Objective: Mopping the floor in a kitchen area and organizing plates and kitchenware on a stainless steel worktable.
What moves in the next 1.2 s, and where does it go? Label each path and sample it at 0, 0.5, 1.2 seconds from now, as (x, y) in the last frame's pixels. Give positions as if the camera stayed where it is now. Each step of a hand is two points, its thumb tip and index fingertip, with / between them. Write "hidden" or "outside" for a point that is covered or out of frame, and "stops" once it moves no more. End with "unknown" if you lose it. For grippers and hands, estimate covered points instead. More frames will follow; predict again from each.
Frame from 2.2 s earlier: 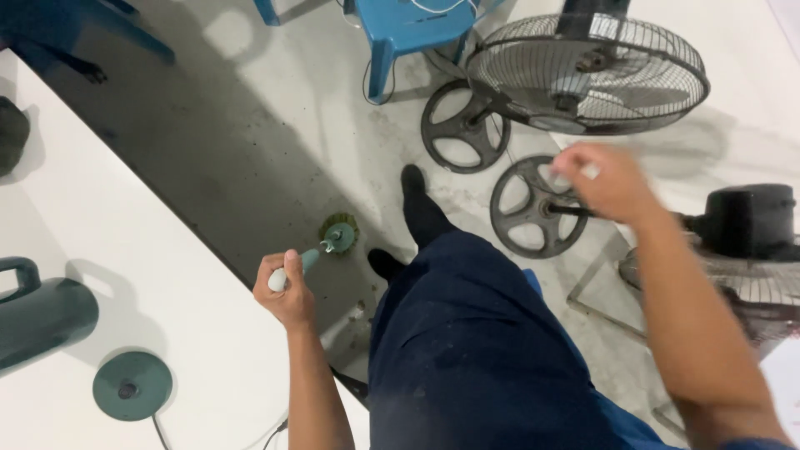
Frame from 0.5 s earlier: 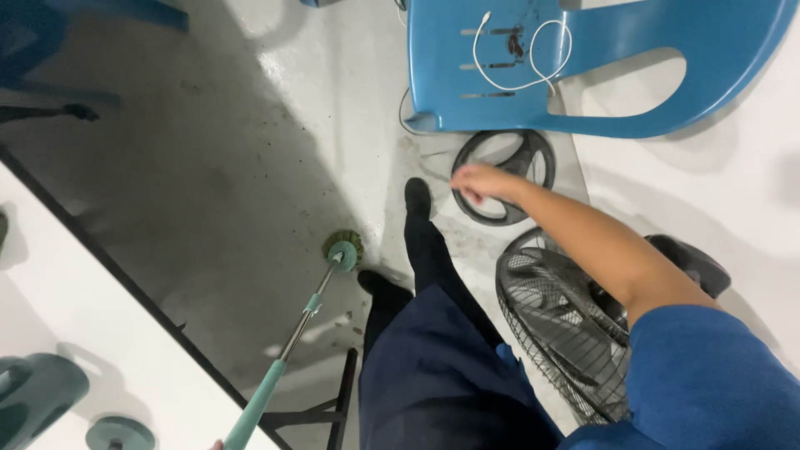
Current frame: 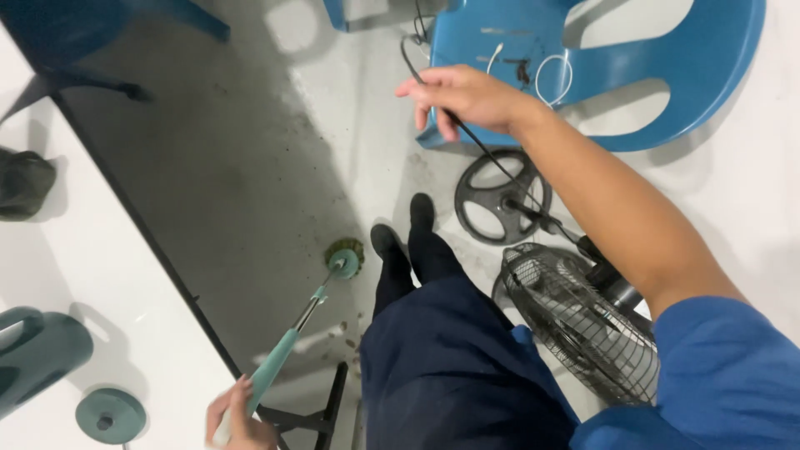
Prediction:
teal spin mop: (300, 323) (305, 266) (283, 268)
black fan power cord: (460, 125) (332, 235) (351, 289)
left hand: (245, 395)/(246, 386) (296, 260)/(293, 240) (287, 273)/(291, 268)
right hand: (415, 93)/(399, 96) (319, 318)/(296, 310) (365, 240)/(346, 273)

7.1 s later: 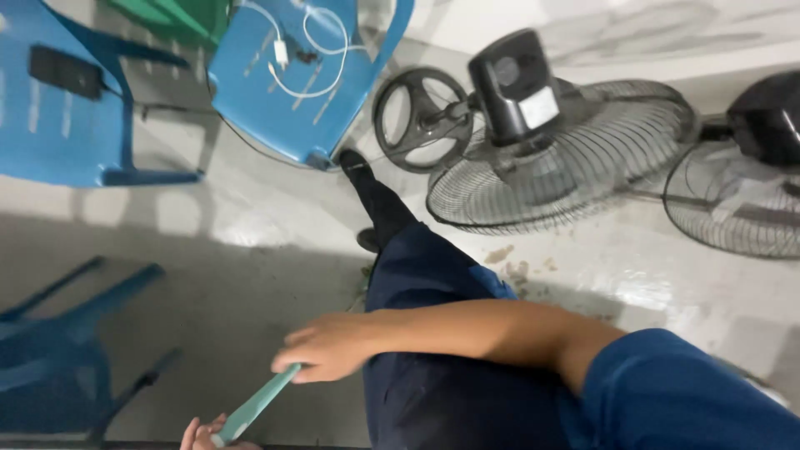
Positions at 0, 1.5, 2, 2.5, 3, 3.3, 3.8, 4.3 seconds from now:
teal spin mop: (278, 382) (388, 394) (419, 408) (416, 407) (425, 385) (427, 386) (431, 393) (430, 393)
left hand: (206, 434)/(204, 424) (341, 431)/(334, 425) (404, 408)/(402, 403) (403, 423)/(397, 418) (411, 407)/(405, 402) (416, 405)/(408, 400) (425, 407)/(418, 401) (421, 400)/(414, 395)
right hand: (301, 380)/(282, 372) (556, 260)/(554, 256) (593, 291)/(590, 285) (576, 270)/(574, 268) (586, 242)/(589, 244) (570, 254)/(579, 253) (574, 251)/(574, 246) (556, 250)/(554, 248)

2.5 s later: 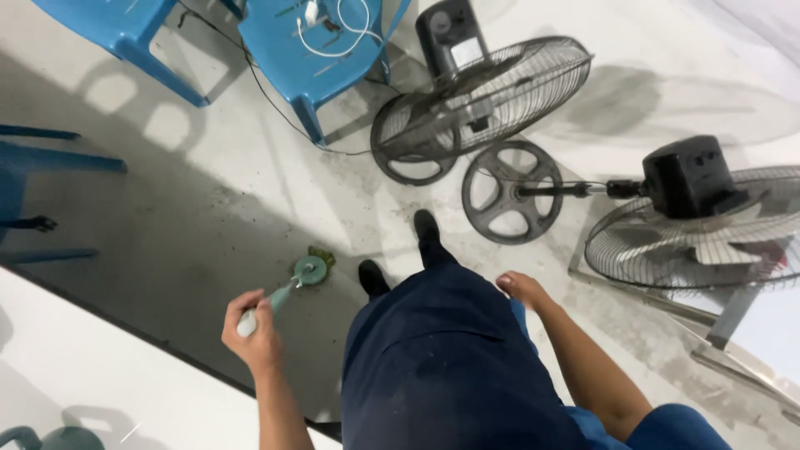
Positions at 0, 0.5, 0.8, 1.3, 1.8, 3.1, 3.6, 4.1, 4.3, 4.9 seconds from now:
teal spin mop: (282, 292) (300, 275) (302, 278) (302, 283) (302, 281) (281, 322) (273, 324) (271, 332) (269, 333) (276, 321)
left hand: (262, 299)/(258, 293) (277, 286)/(274, 278) (282, 288)/(278, 280) (290, 290)/(286, 284) (289, 281)/(285, 275) (315, 308)/(307, 302) (299, 314)/(291, 306) (304, 314)/(295, 307) (304, 317)/(293, 310) (304, 312)/(296, 303)
right hand: (498, 279)/(498, 281) (513, 250)/(517, 259) (490, 242)/(501, 251) (506, 273)/(508, 271) (485, 251)/(485, 254) (483, 253)/(482, 255) (459, 249)/(460, 250) (446, 246)/(449, 247) (460, 248)/(459, 250) (457, 257)/(458, 258)

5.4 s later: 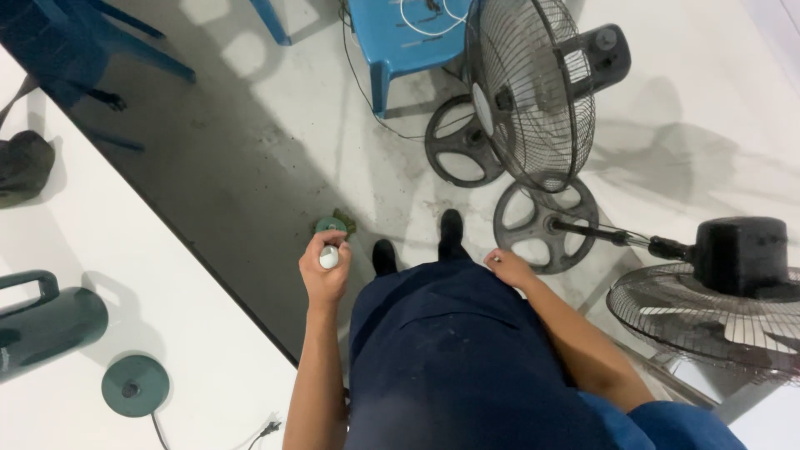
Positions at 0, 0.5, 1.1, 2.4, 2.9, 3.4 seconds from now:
teal spin mop: (330, 241) (336, 236) (342, 232) stops
left hand: (345, 244)/(342, 236) (345, 236)/(342, 228) (346, 228)/(347, 222) stops

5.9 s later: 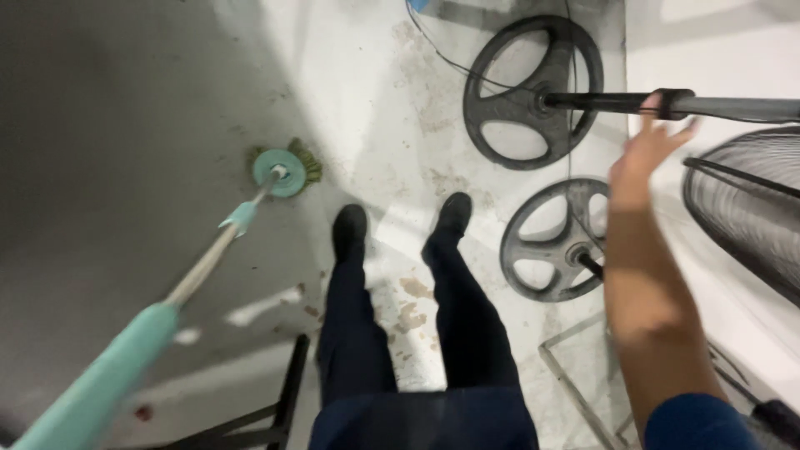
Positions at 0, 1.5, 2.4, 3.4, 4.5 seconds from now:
right hand: (642, 107)/(682, 109) outside outside outside outside

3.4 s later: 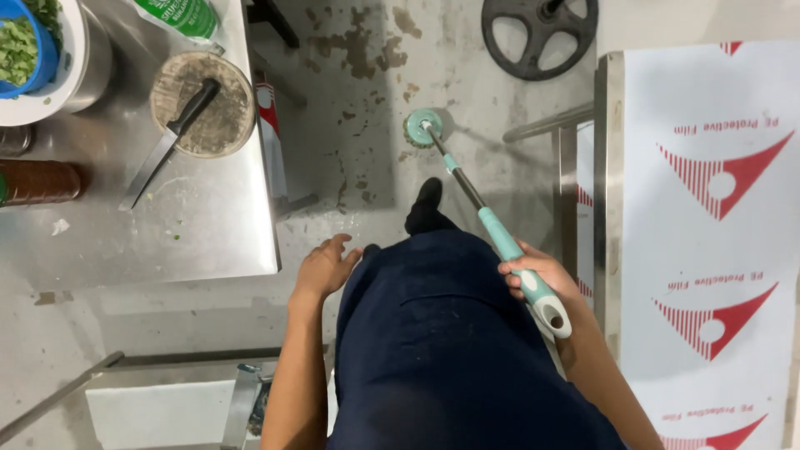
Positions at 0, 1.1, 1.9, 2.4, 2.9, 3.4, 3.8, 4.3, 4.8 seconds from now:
teal spin mop: (479, 207) (477, 363) (456, 370) (454, 368) (451, 366) (448, 363) outside outside outside
left hand: (358, 250)/(346, 238) (345, 423)/(332, 411) outside outside/(326, 439) outside/(349, 449) (386, 425)/(379, 414) (389, 412)/(387, 398) (416, 403)/(416, 382) (416, 398)/(415, 379)
right hand: (510, 262)/(504, 237) (509, 414)/(496, 379) (501, 372)/(514, 377) unknown

